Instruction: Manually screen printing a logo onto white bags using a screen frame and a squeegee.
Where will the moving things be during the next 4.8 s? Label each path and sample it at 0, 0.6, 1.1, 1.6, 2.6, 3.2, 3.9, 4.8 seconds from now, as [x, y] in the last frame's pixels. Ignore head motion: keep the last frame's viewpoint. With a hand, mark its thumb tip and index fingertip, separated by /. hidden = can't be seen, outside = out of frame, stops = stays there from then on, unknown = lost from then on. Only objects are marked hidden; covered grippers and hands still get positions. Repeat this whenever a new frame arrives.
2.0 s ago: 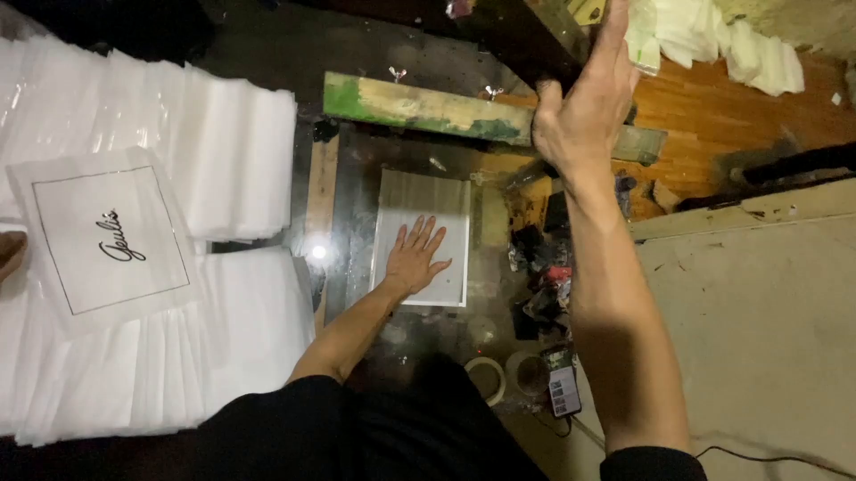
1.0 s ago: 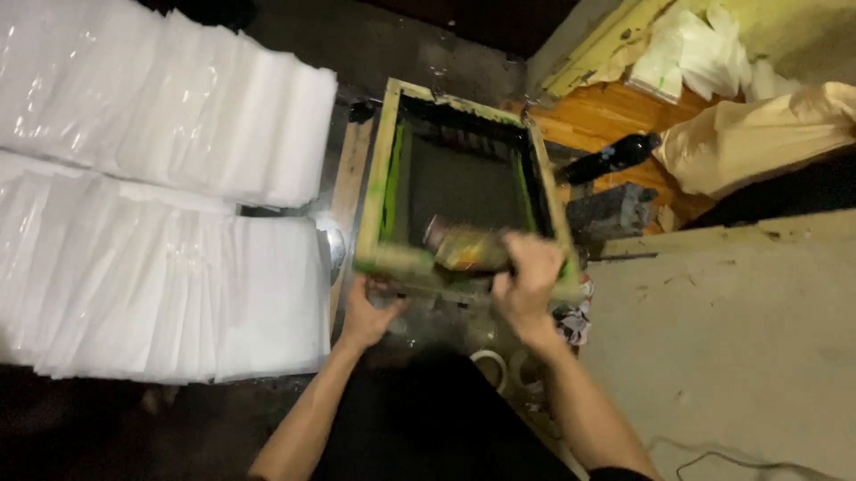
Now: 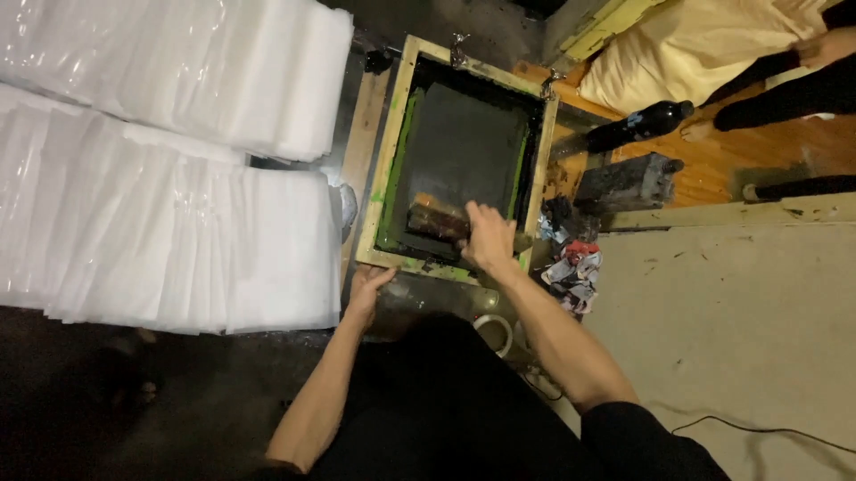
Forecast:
wooden screen printing frame: [459, 163] [460, 164] [477, 155] [566, 86] [541, 68] [578, 60] [506, 123] [456, 159]
wooden squeegee: [461, 227] [456, 178] [503, 202] [661, 30] [646, 8] [675, 4] [560, 161] [459, 219]
white plastic bag: hidden hidden hidden [464, 186] [51, 178] [51, 178] [51, 178] hidden
white plastic bag: hidden hidden hidden hidden hidden [454, 186] [461, 235] hidden
left hand: [396, 266]/[387, 262] [389, 272]/[381, 264] [404, 259]/[400, 247] [407, 195]/[401, 203] [286, 273]/[261, 233] [462, 214]/[457, 183] [441, 228]/[425, 208] [390, 258]/[378, 254]
right hand: [465, 252]/[470, 221] [470, 185]/[464, 164] [518, 214]/[520, 188] [664, 91]/[697, 42] [657, 91]/[662, 91] [679, 61]/outside [596, 183]/[598, 160] [459, 244]/[465, 210]

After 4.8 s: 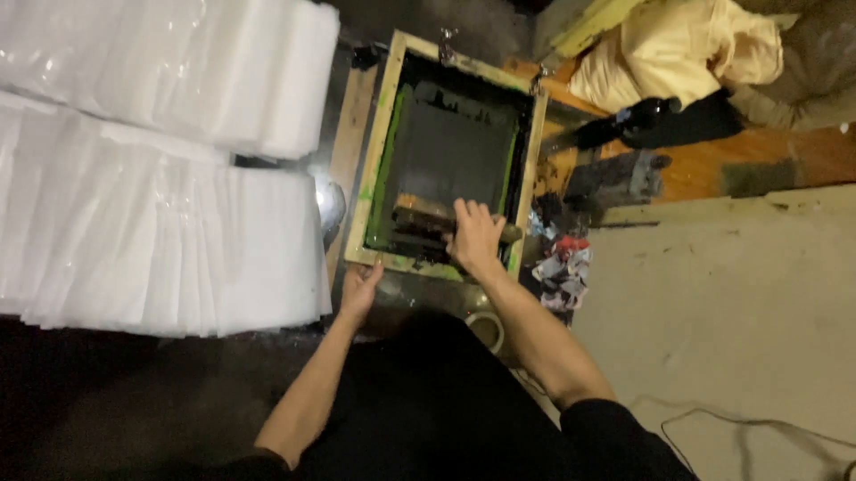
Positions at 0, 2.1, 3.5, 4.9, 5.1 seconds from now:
wooden screen printing frame: [448, 160] [526, 28] [577, 44] [456, 161] [446, 169]
wooden squeegee: [452, 220] outside outside [468, 205] [476, 93]
left hand: [384, 260]/[372, 256] [132, 225]/[69, 217] [470, 208]/[470, 175] [401, 262]/[372, 234] [387, 262]/[355, 242]
right hand: [452, 245]/[457, 211] [633, 20]/[635, 1] [637, 15]/outside [475, 213]/[472, 189] [475, 113]/[480, 89]

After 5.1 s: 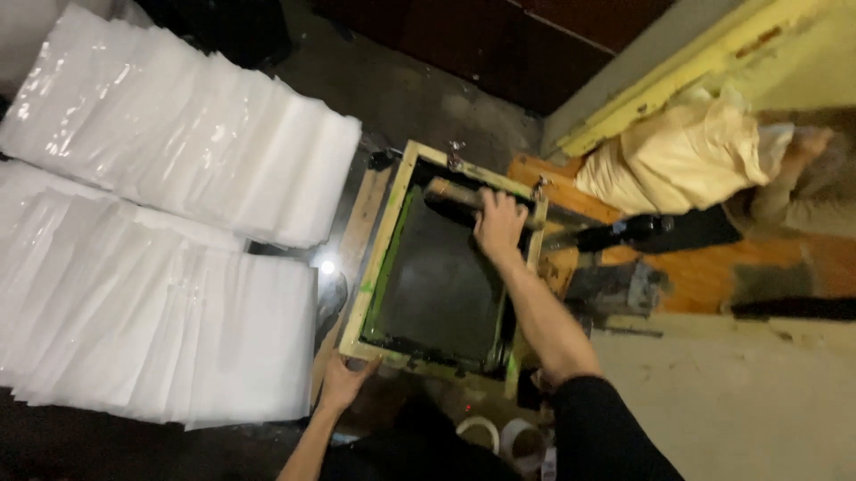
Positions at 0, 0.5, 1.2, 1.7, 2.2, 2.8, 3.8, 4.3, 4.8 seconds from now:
wooden screen printing frame: [448, 270] [448, 265] [446, 267] [481, 250] [539, 207] [522, 161] [548, 194] [542, 203] [448, 267]
wooden squeegee: [479, 204] [442, 330] [469, 210] [508, 284] [613, 166] [600, 103] [610, 145] [601, 152] [473, 241]
white plastic bag: hidden hidden hidden [439, 341] [403, 285] [21, 281] [142, 282] [142, 282] hidden
left hand: [382, 360]/[355, 335] [380, 359]/[361, 342] [371, 367]/[362, 347] [408, 325]/[401, 292] [345, 296]/[338, 303] outside/[4, 333] [464, 308]/[461, 271] [471, 309]/[464, 272] [383, 359]/[359, 350]
right hand: [477, 221]/[482, 201] [451, 340]/[451, 311] [472, 231]/[473, 206] [536, 323]/[541, 286] [616, 209]/[639, 167] [623, 170]/[624, 167] [613, 187]/[645, 147] [609, 202]/[638, 159] [477, 246]/[475, 243]

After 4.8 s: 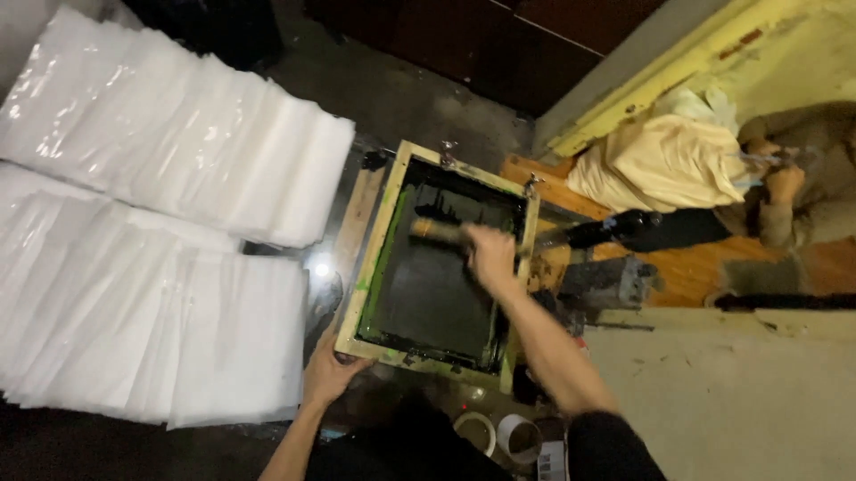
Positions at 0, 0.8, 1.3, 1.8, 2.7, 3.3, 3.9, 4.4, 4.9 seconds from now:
wooden screen printing frame: [441, 265] [438, 261] [435, 259] [480, 249] [514, 150] [534, 170] [543, 195] [512, 221] [452, 253]
wooden squeegee: [465, 239] [438, 323] [464, 208] [510, 275] [598, 100] [620, 135] [595, 151] [544, 192] [471, 191]
white plastic bag: hidden hidden hidden [437, 337] [115, 223] [137, 248] [137, 248] hidden hidden
white plastic bag: hidden hidden hidden hidden hidden [352, 335] [445, 269] [458, 305] hidden
left hand: [379, 356]/[355, 347] [370, 362]/[339, 353] [370, 356]/[341, 344] [412, 301]/[391, 277] [77, 263]/[60, 281] [361, 373]/[371, 346] [466, 304]/[466, 273] [449, 308]/[434, 288] [379, 343]/[355, 320]
right hand: [470, 244]/[467, 241] [442, 353]/[445, 318] [465, 230]/[469, 201] [533, 310]/[540, 276] [613, 166]/[611, 146] [618, 159]/[667, 116] [603, 186]/[637, 140] [563, 245]/[588, 207] [471, 214]/[478, 187]

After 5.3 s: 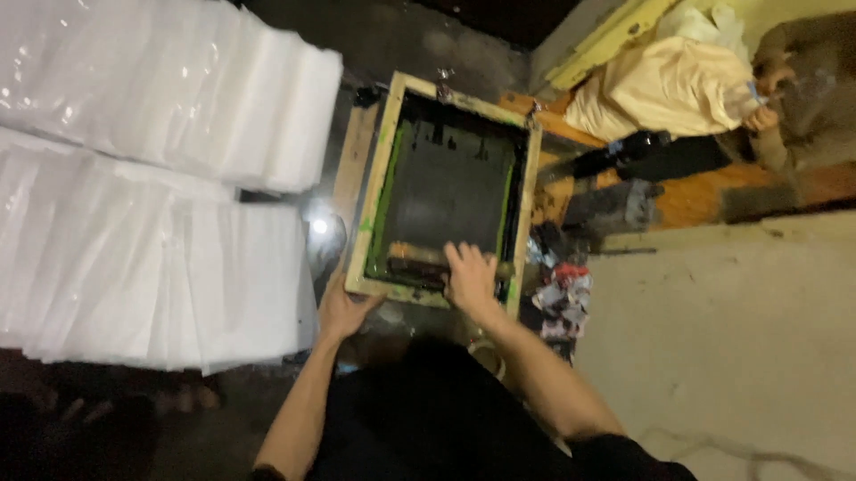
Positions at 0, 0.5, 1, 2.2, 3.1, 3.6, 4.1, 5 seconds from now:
wooden screen printing frame: [448, 196] [446, 175] [451, 198] [517, 65] [558, 95] [565, 93] [481, 170] [447, 189]
wooden squeegee: [444, 265] [447, 212] [453, 240] outside [614, 22] [626, 29] [494, 237] [446, 256]
white plastic bag: hidden hidden hidden outside [93, 206] [93, 206] [93, 206] hidden
left hand: [387, 287]/[360, 275] [377, 289]/[352, 287] [392, 290]/[359, 288] [54, 296]/[46, 310] [451, 241]/[446, 210] [464, 242]/[458, 211] [405, 274]/[380, 245] [377, 291]/[353, 290]
right hand: [450, 277]/[451, 247] [457, 228]/[451, 203] [461, 249]/[457, 224] [634, 62]/[631, 66] [632, 78]/[667, 21] [634, 76]/[671, 13] [519, 242]/[518, 219] [449, 278]/[451, 244]

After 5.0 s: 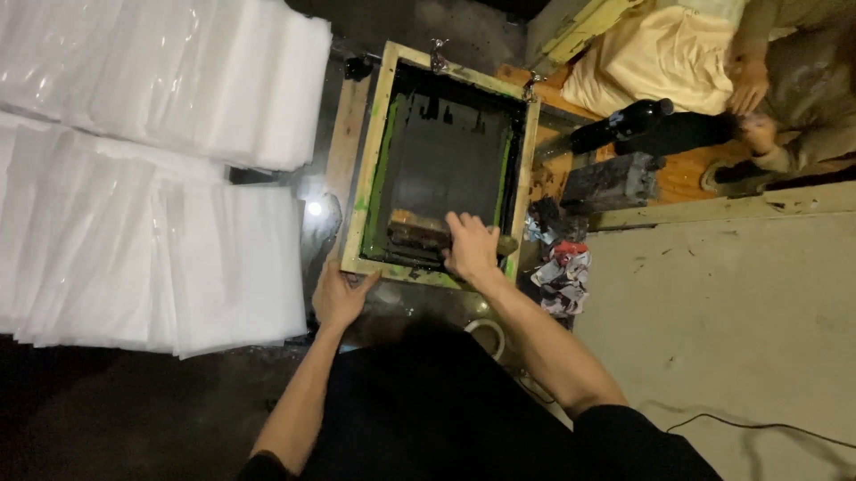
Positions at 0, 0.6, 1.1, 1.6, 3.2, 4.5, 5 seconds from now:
wooden screen printing frame: [445, 167] [442, 175] [525, 122] [562, 59] [576, 52] [554, 59] [452, 176]
wooden squeegee: [445, 235] [457, 139] [589, 86] outside outside [610, 11] [461, 170]
white plastic bag: hidden hidden [447, 199] [250, 164] hidden hidden hidden
white plastic bag: hidden hidden hidden hidden [378, 242] [331, 242] [331, 242]
left hand: [378, 272]/[353, 271] [378, 271]/[353, 277] [392, 183]/[388, 177] [199, 217]/[201, 227] [351, 210]/[346, 188] [452, 231]/[434, 199] [341, 251]/[361, 259]
right hand: [449, 257]/[450, 224] [456, 157]/[459, 125] [595, 134]/[617, 77] [641, 40]/outside [634, 5]/outside [613, 23]/[658, 0] [467, 174]/[458, 155]

